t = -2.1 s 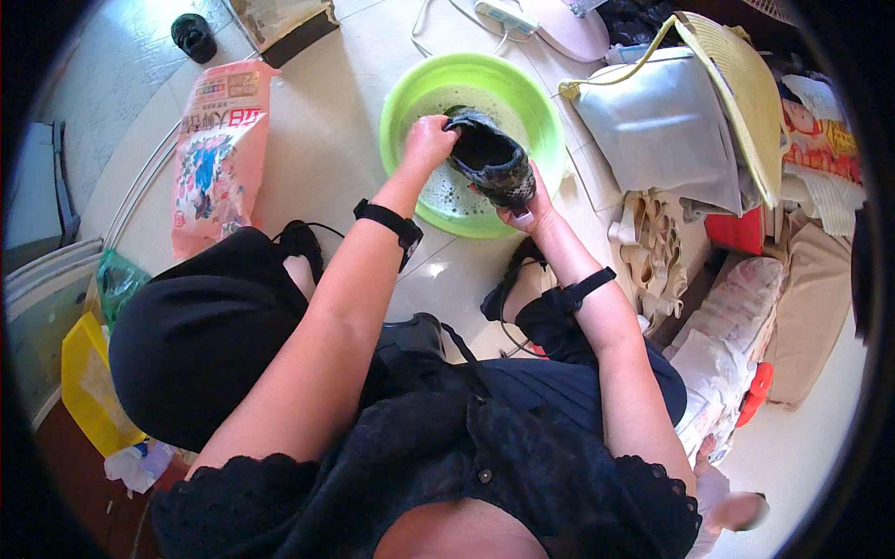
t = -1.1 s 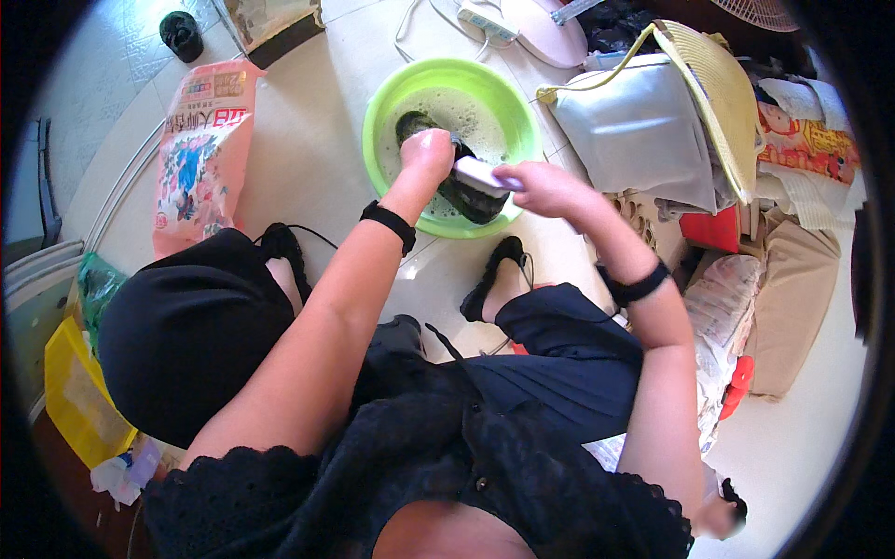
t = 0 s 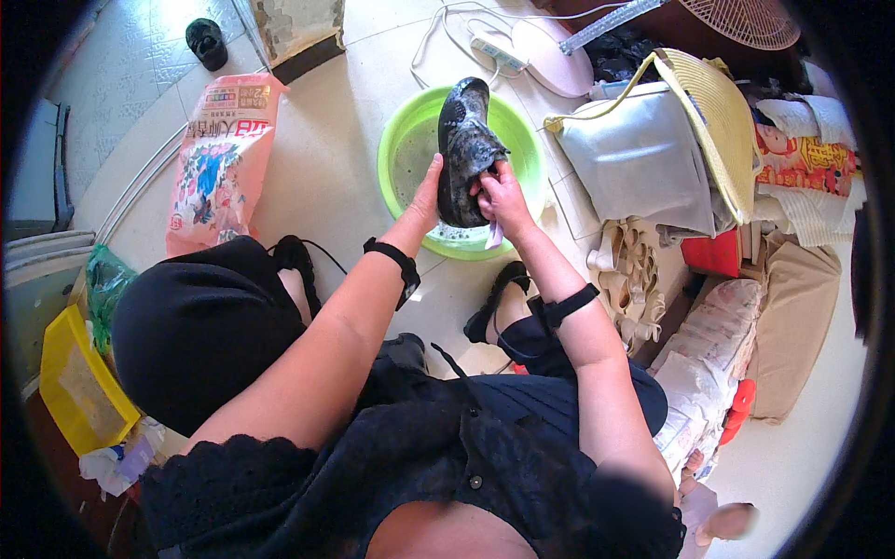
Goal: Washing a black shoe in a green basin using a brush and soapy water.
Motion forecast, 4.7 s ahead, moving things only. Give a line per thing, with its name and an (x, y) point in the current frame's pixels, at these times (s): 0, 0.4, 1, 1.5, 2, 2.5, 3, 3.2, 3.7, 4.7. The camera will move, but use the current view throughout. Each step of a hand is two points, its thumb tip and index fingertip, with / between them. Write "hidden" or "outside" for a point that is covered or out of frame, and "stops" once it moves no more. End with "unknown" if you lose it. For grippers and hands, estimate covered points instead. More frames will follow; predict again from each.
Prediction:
black shoe: (466, 147) (463, 191) (452, 184) stops
lavender scrub brush: (495, 224) (500, 209) (476, 194) (476, 192) (476, 190) (475, 188) (476, 190) (476, 191) (484, 192) (497, 194)
left hand: (437, 154)/(470, 167) (440, 177)/(479, 181) (426, 173)/(469, 176) (418, 176)/(451, 173) (427, 177)/(462, 177) (423, 173)/(461, 175) (424, 171)/(450, 173) (425, 173)/(450, 175) (427, 173)/(461, 171) (425, 171)/(448, 172)
right hand: (480, 173)/(479, 162) (486, 194)/(480, 183) (475, 198)/(459, 189) (458, 192)/(460, 194) (457, 181)/(457, 179) (485, 194)/(471, 189) (451, 182)/(453, 184) (487, 198)/(484, 199) (453, 176)/(454, 180) (470, 185)/(476, 188)

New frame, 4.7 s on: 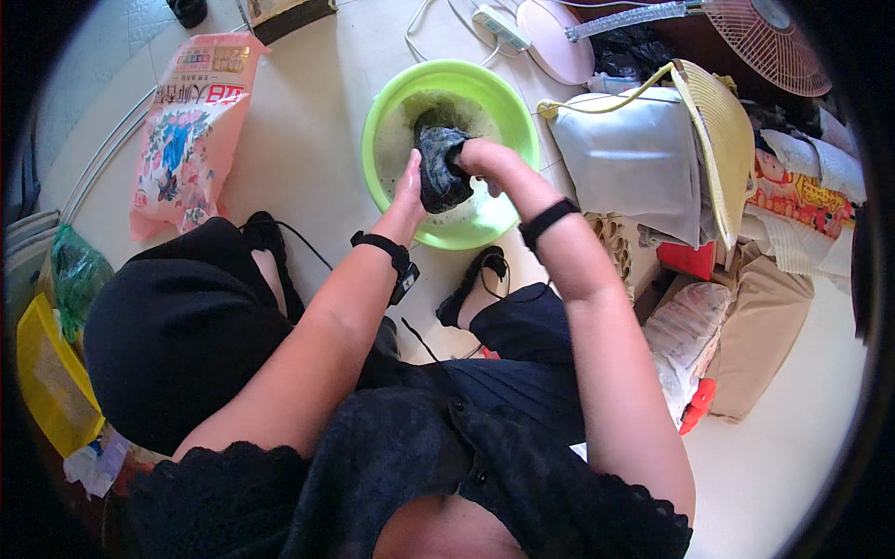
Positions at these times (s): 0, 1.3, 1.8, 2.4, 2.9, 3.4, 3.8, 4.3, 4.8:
black shoe: (441, 165) (442, 168) (445, 159) (458, 147) (455, 125) (455, 114) (464, 119) (462, 121) (460, 126)
lavender scrub brush: (489, 182) (457, 164) (464, 175) (472, 189) (475, 158) (490, 205) (501, 160) (478, 188) (485, 212)
left hand: (414, 148)/(438, 151) (414, 159)/(453, 161) (422, 148)/(447, 155) (424, 138)/(461, 149) (427, 136)/(460, 142) (415, 127)/(448, 130) (427, 127)/(453, 133) (424, 127)/(455, 138) (427, 128)/(448, 130)
right hand: (462, 169)/(467, 172) (459, 168)/(446, 159) (443, 146)/(450, 147) (486, 205)/(473, 187) (481, 173)/(479, 155) (490, 204)/(474, 191) (521, 177)/(508, 165) (486, 200)/(474, 174) (487, 216)/(468, 214)

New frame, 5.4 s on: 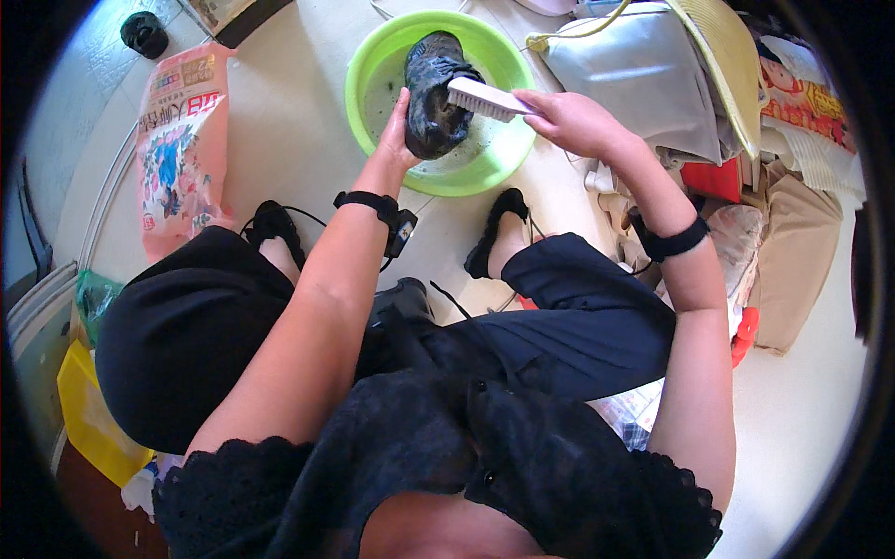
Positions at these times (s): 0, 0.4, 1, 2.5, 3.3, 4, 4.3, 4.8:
black shoe: (436, 95) (436, 98) (460, 90) (480, 75) (438, 104) stops
lavender scrub brush: (503, 101) (495, 118) (495, 156) hidden hidden hidden (472, 95) (473, 86)
left hand: (405, 86)/(447, 89) (410, 90)/(441, 91) (439, 90)/(474, 96) (430, 108)/(437, 107) (418, 133)/(411, 103) (413, 134)/(409, 109) (414, 128)/(401, 113) (415, 104)/(404, 109)
right hand: (531, 118)/(517, 92) (492, 118)/(497, 130) (512, 66)/(461, 73) (491, 44)/(483, 45) (466, 114)/(472, 101) (440, 114)/(434, 116) (470, 107)/(472, 95) (513, 102)/(490, 85)

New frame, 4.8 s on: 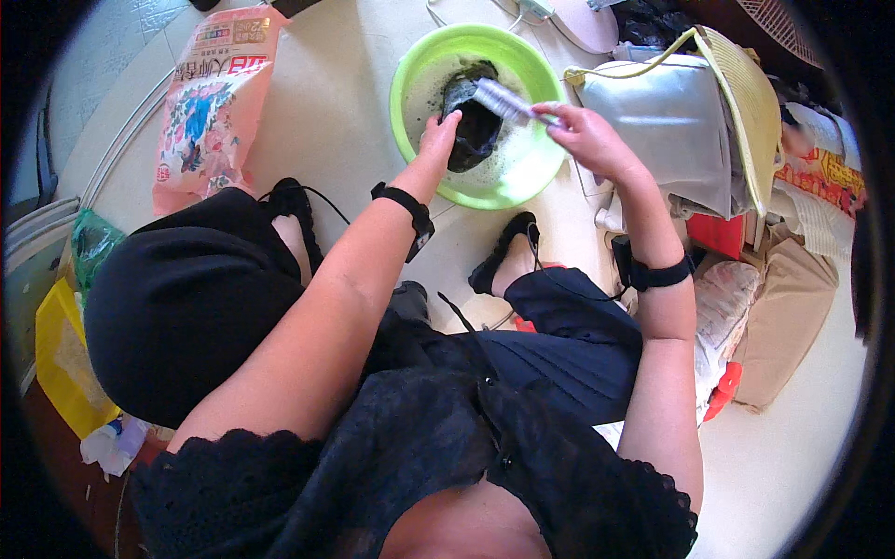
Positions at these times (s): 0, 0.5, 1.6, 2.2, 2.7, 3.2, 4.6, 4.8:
lavender scrub brush: (520, 106) (500, 111) (496, 154) (501, 142) (474, 131) hidden (494, 146) (500, 147)
left hand: (455, 112)/(441, 116) (473, 146)/(433, 132) (476, 163)/(447, 135) (472, 138)/(468, 144) (465, 149)/(475, 148) (476, 146)/(485, 145) (459, 127)/(464, 137) (467, 131)/(464, 132)
right hand: (555, 129)/(536, 108) (499, 123)/(497, 117) (500, 163)/(495, 157) (511, 159)/(506, 153) (486, 141)/(484, 136) (481, 121)/(480, 121) (511, 156)/(498, 149) (485, 130)/(484, 126)

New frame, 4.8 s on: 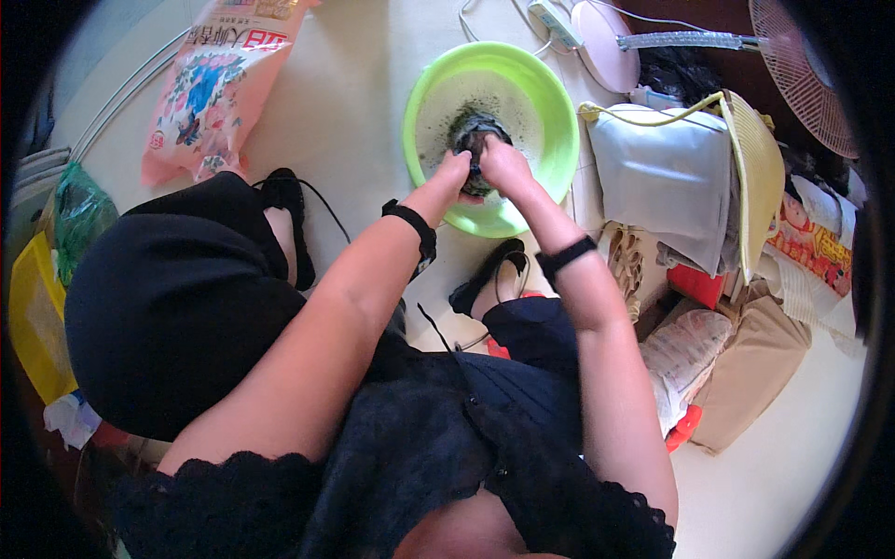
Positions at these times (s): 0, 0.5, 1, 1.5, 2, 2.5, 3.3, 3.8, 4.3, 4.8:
lavender scrub brush: (501, 172) (512, 174) (495, 166) (476, 157) (484, 161) (491, 165) (486, 153) (494, 162) (501, 171) (481, 180)
left hand: (470, 151)/(466, 149) (467, 158)/(459, 141) (469, 152)/(474, 152) (459, 144)/(464, 155) (465, 149)/(463, 148) (462, 150)/(456, 147) (464, 165)/(462, 153) (480, 168)/(468, 149) (464, 158)/(447, 139) (463, 164)/(446, 150)
right hand: (489, 153)/(488, 148) (499, 157)/(500, 165) (492, 150)/(494, 147) (496, 174)/(483, 158) (478, 143)/(481, 144) (494, 169)/(492, 177) (487, 155)/(479, 147) (488, 141)/(489, 140) (504, 177)/(500, 173) (489, 187)/(477, 176)

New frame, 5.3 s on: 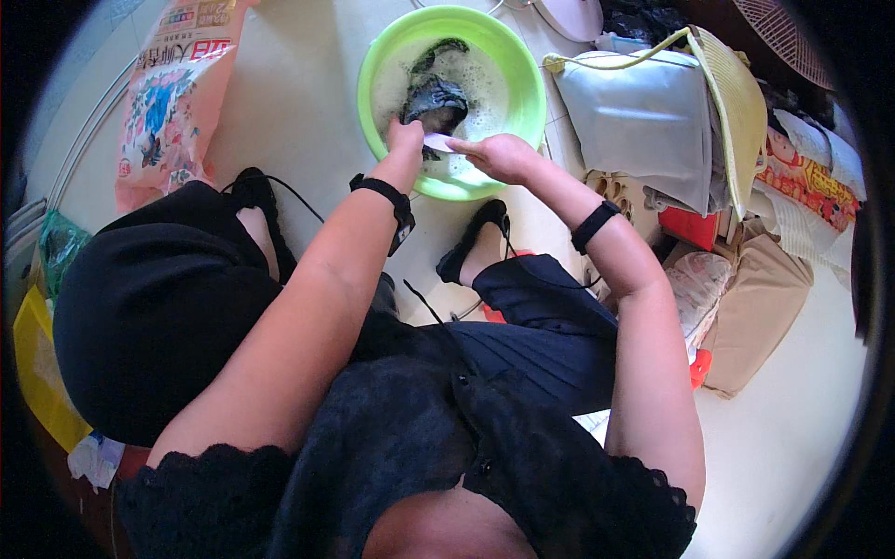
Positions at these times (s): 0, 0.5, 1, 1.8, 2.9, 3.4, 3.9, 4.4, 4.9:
black shoe: (436, 101) (437, 92) (446, 106) (480, 106) (495, 62) (489, 62) (498, 65) (458, 67) (481, 81)
lavender scrub brush: (447, 144) (463, 115) (524, 112) hidden hidden hidden hidden hidden hidden
left hand: (412, 124)/(401, 114) (419, 121)/(407, 113) (426, 123)/(419, 108) (466, 130)/(473, 120) (437, 93)/(455, 110) (452, 84)/(466, 103) (442, 86)/(439, 96) (435, 46)/(464, 52) (440, 28)/(463, 35)
right hand: (473, 152)/(449, 142) (469, 116)/(478, 120) (535, 136)/(526, 120) (513, 99)/(472, 95) (473, 86)/(533, 72) (465, 84)/(514, 81) (477, 80)/(521, 77) (454, 105)/(487, 67) (470, 105)/(505, 82)

